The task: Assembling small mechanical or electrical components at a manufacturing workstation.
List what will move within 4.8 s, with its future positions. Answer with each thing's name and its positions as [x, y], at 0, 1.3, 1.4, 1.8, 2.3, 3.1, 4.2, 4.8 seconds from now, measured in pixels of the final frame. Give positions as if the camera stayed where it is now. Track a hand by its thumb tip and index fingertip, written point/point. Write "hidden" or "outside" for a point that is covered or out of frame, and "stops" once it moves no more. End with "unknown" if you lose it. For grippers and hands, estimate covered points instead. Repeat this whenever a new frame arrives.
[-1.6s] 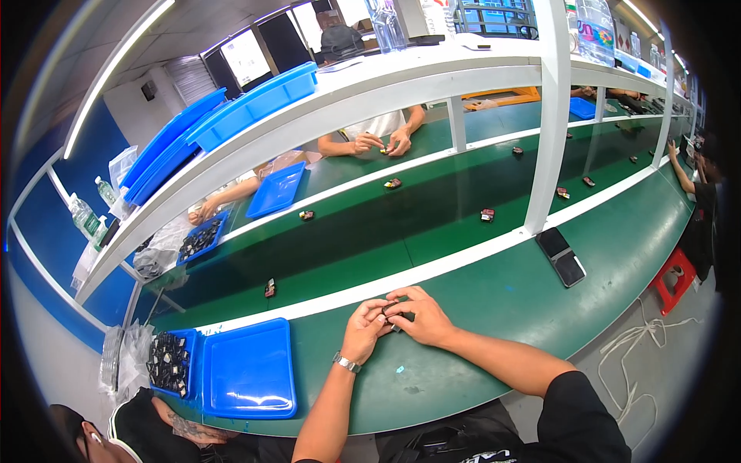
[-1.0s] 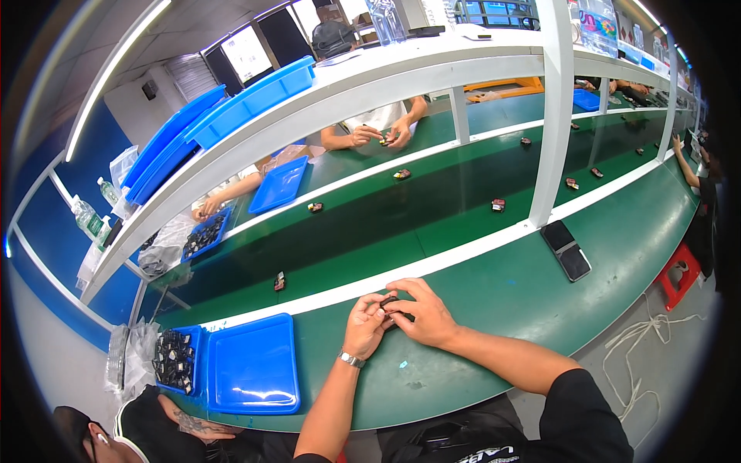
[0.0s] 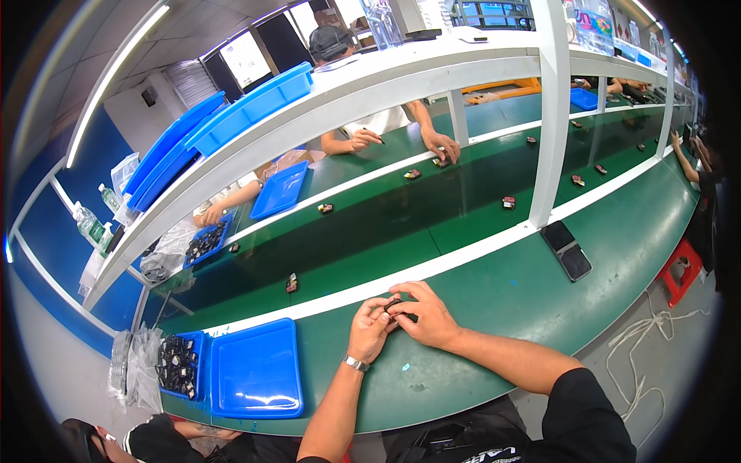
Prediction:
small black and red electrical component: [393, 309] [387, 309] [388, 307] [386, 308] [388, 310] [385, 312] [423, 240] [457, 230]
small black, red and yellow electrical component: [292, 282] [292, 282] [292, 282] [292, 282] [292, 282] [292, 282] [292, 282] [317, 280]
left hand: [387, 314]/[385, 302] [385, 309]/[387, 297] [385, 308]/[387, 296] [385, 308]/[386, 297] [388, 309]/[388, 297] [387, 309]/[388, 297] [376, 301]/[378, 298] [363, 299]/[359, 300]
right hand: [399, 317]/[392, 311] [399, 313]/[396, 306] [400, 312]/[397, 305] [399, 310]/[397, 304] [399, 309]/[398, 305] [396, 309]/[398, 305] [436, 238]/[435, 220] [350, 274]/[361, 250]

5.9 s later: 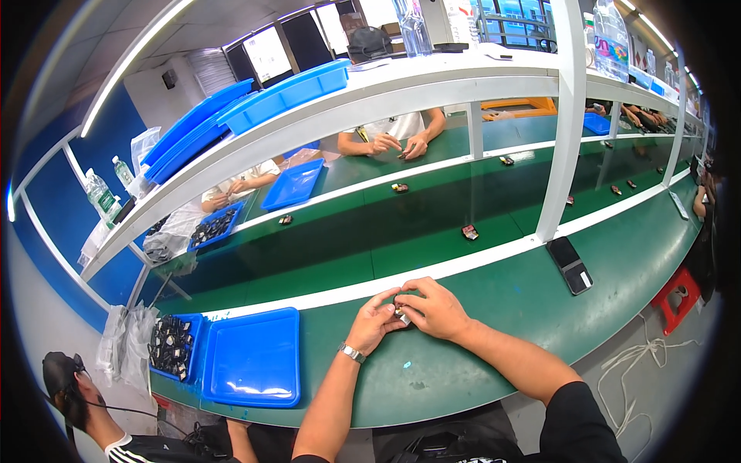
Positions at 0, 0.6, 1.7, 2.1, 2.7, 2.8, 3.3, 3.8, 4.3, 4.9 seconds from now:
right hand: [408, 312]/[400, 299] [410, 313]/[410, 307] [409, 317]/[407, 313] [405, 316]/[404, 310] [403, 319]/[398, 310] [404, 318]/[399, 310] [407, 312]/[402, 302] [408, 310]/[404, 302] stops

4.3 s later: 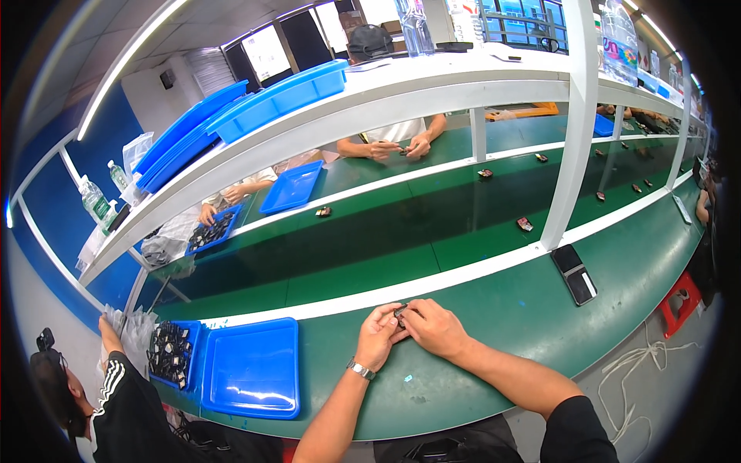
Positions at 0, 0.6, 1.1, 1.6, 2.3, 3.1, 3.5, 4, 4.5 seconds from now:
small black, red and yellow electrical component: [401, 318] [399, 322] [402, 330] [407, 327] [422, 318] [426, 322] [440, 328] [452, 253] [468, 243]
right hand: [408, 322]/[409, 317] [407, 320]/[410, 314] [407, 322]/[408, 314] [411, 318]/[411, 313] [404, 325]/[404, 318] [411, 326]/[411, 318] [406, 318]/[407, 311] [440, 243]/[442, 242] [452, 271]/[457, 267]

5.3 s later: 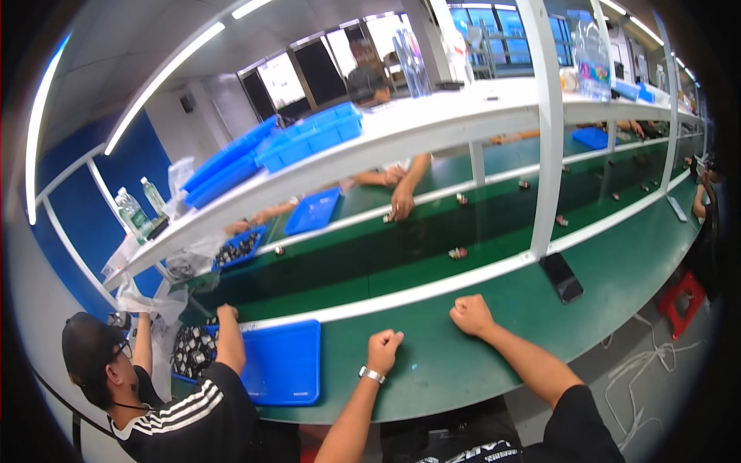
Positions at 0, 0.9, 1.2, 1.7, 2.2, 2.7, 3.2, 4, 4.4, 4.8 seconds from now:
left hand: [400, 333]/[387, 347] [402, 341]/[386, 348] [398, 339]/[381, 347] [393, 336]/[378, 345] [389, 329]/[379, 337] [390, 330]/[387, 327] [394, 333]/[392, 329] [406, 339]/[407, 328] [424, 347]/[424, 334] [421, 343]/[422, 333]
right hand: [454, 309]/[466, 314] [418, 340]/[431, 340] [420, 334]/[434, 334] [423, 324]/[438, 322] [422, 321]/[434, 323] [412, 331]/[426, 333] [409, 330]/[422, 332] [371, 392]/[358, 366] [379, 391]/[364, 370] [382, 389]/[370, 370]

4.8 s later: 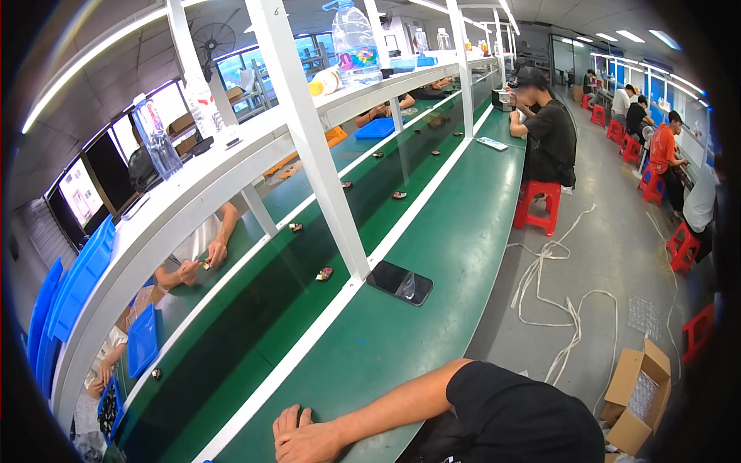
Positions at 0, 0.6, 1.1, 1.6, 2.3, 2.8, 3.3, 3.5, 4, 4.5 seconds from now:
left hand: [309, 424]/[301, 414] [309, 428]/[301, 414] [309, 428]/[297, 411] [299, 425]/[291, 410] [274, 433]/[257, 410] [285, 434]/[263, 409] [297, 440]/[271, 413] [301, 440]/[273, 413] [375, 413]/[352, 388] [372, 407]/[343, 381]
right hand: outside outside [290, 462]/[275, 450] [274, 437]/[257, 416] outside outside outside outside/[268, 462] outside/[266, 461] outside/[260, 458]

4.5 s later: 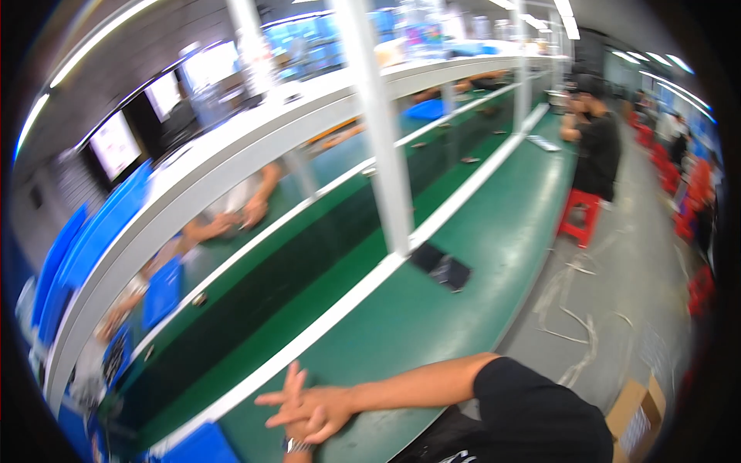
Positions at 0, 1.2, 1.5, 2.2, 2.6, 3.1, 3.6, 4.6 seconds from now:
left hand: [393, 387]/[370, 356] [315, 389]/[278, 365] [307, 386]/[297, 378] [312, 381]/[307, 387] [310, 378]/[305, 381] [308, 379]/[299, 386] [335, 386]/[325, 386] [352, 374]/[340, 375]
right hand: [309, 439]/[270, 422] [299, 412]/[272, 375] [301, 364]/[311, 357] [305, 361]/[324, 357] [308, 365]/[318, 364] [308, 363]/[323, 360] [306, 368]/[311, 367] [324, 371]/[325, 370]

